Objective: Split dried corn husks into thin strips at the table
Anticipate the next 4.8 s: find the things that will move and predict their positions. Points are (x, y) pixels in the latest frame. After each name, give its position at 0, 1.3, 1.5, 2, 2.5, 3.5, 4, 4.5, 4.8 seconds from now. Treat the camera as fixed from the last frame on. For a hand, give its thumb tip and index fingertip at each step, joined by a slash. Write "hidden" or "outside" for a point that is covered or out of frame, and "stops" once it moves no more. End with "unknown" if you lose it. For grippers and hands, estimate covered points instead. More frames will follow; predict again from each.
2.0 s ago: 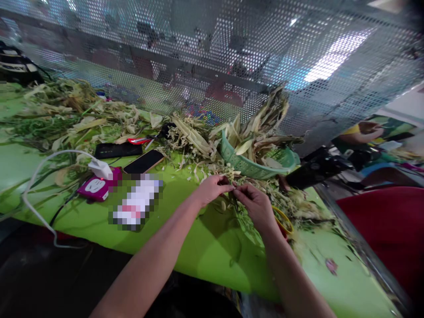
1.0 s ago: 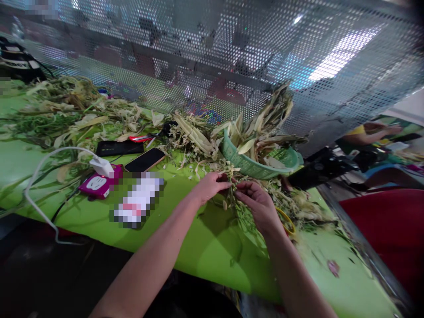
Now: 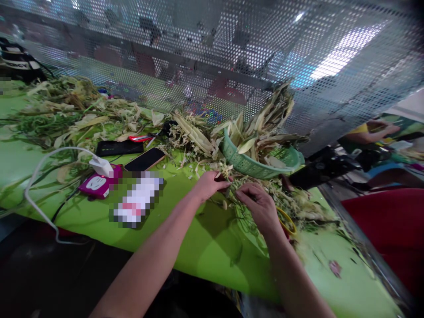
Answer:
left hand: (233, 184)/(233, 181) (233, 189)/(234, 181) (232, 189)/(235, 181) (235, 188)/(236, 183) (234, 184)/(236, 182) (230, 180)/(222, 184) (234, 185)/(230, 187) (233, 182)/(227, 184) (234, 182)/(228, 184)
right hand: (237, 192)/(238, 197) (241, 188)/(241, 194) (242, 188)/(241, 193) (240, 189)/(240, 191) (233, 192)/(233, 195) (239, 189)/(236, 194) (232, 193)/(233, 196) (238, 189)/(237, 192) (242, 186)/(241, 189)

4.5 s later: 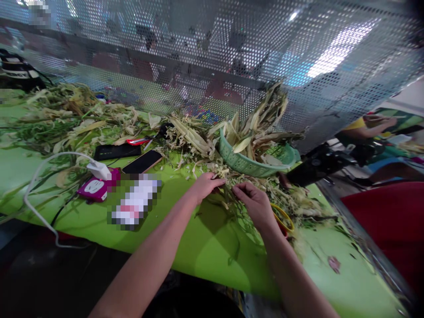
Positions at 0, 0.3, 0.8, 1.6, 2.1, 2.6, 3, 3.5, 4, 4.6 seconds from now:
small bunch of thin husk strips: (227, 187) (228, 187) (226, 185) (226, 184) (225, 187) (228, 188) (236, 187) stops
left hand: (228, 181)/(223, 184) (230, 181)/(224, 183) (223, 175)/(220, 177) (226, 176)/(222, 178) (230, 182)/(225, 183) (231, 195)/(231, 192) (235, 188)/(233, 191) (234, 183)/(231, 188) (234, 188)/(233, 191) (239, 190)/(234, 188)
right hand: (234, 188)/(233, 191) (238, 185)/(237, 187) (240, 185)/(236, 186) (228, 192)/(231, 196) (227, 192)/(228, 196) (232, 189)/(229, 189) (244, 186)/(246, 183) (247, 183)/(252, 182) (248, 183)/(250, 181) (245, 184)/(245, 188)

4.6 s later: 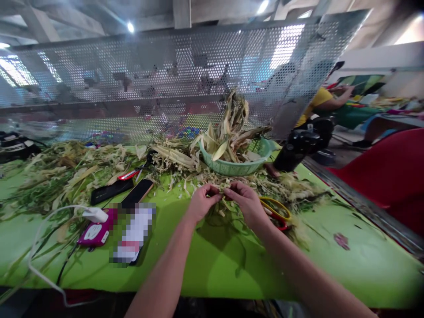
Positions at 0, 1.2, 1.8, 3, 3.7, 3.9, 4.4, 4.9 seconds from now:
scissors with red and yellow handles: (270, 208) (270, 208) (270, 208) (270, 208) (270, 208) (270, 208) (270, 208) (281, 202)
small bunch of thin husk strips: (221, 194) (200, 186) (196, 189) (191, 184) (184, 161) (191, 171) hidden hidden
left hand: (223, 196)/(220, 195) (201, 182)/(198, 178) (197, 178)/(195, 180) (191, 175)/(190, 176) (186, 151)/(182, 149) (191, 165)/(188, 162) (198, 177)/(199, 175) (223, 194)/(222, 193)
right hand: (225, 189)/(228, 192) (289, 190)/(285, 184) (296, 207)/(295, 200) (290, 207)/(288, 202) (286, 207)/(282, 203) (290, 205)/(286, 203) (270, 214)/(263, 205) (288, 211)/(288, 202)

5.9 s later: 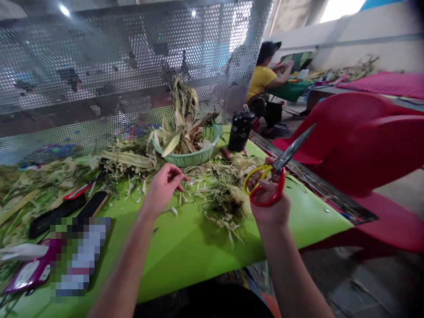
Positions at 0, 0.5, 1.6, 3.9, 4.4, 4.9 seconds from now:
scissors with red and yellow handles: (273, 172) (276, 175) (277, 174) hidden (211, 190) (229, 192)
broad pale corn husk: (129, 160) (129, 160) (129, 160) (130, 160) (62, 147) (169, 185)
thin curved green strand: (187, 184) hidden (256, 142) hidden hidden hidden
left hand: (184, 175)/(182, 176) (215, 181)/(216, 183) (244, 146)/(243, 146) (114, 156)/(115, 154) (24, 128)/(36, 127) (135, 165)/(148, 161)

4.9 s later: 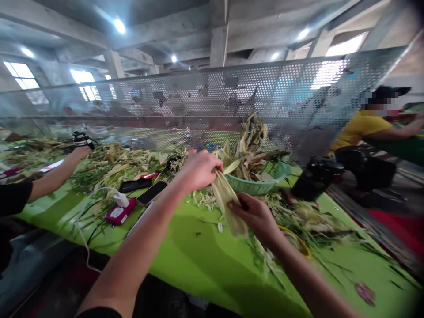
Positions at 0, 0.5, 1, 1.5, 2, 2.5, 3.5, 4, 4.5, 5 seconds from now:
broad pale corn husk: (229, 201) (237, 193) (229, 193) (233, 194) (230, 190) (230, 190) (227, 192) (231, 192) stops
left hand: (211, 173)/(221, 174) (234, 198)/(234, 198) (229, 195)/(226, 194) (236, 201)/(231, 196) (227, 193)/(228, 193) (235, 201)/(232, 198) (232, 202)/(230, 203) (233, 203)/(231, 203) (234, 202)/(232, 200) (233, 203)/(233, 201)
right hand: (228, 206)/(229, 203) (239, 199)/(239, 201) (237, 201)/(237, 199) (244, 203)/(244, 202) (239, 202)/(243, 195) (239, 202)/(240, 202) (236, 202)/(235, 204) (235, 204)/(236, 206) stops

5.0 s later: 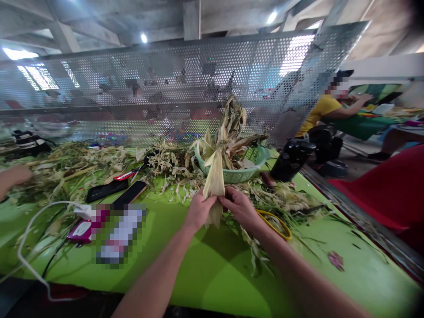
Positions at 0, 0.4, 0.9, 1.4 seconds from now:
broad pale corn husk: (215, 186) (211, 187) (201, 188) (199, 184)
narrow pale husk strip: hidden hidden (218, 193) (299, 230)
left hand: (218, 196)/(217, 193) (218, 194)/(216, 194) (206, 190)/(208, 188) (201, 190)/(200, 186)
right hand: (219, 198)/(219, 199) (218, 196)/(220, 200) (221, 202)/(222, 204) (311, 217)/(300, 221)

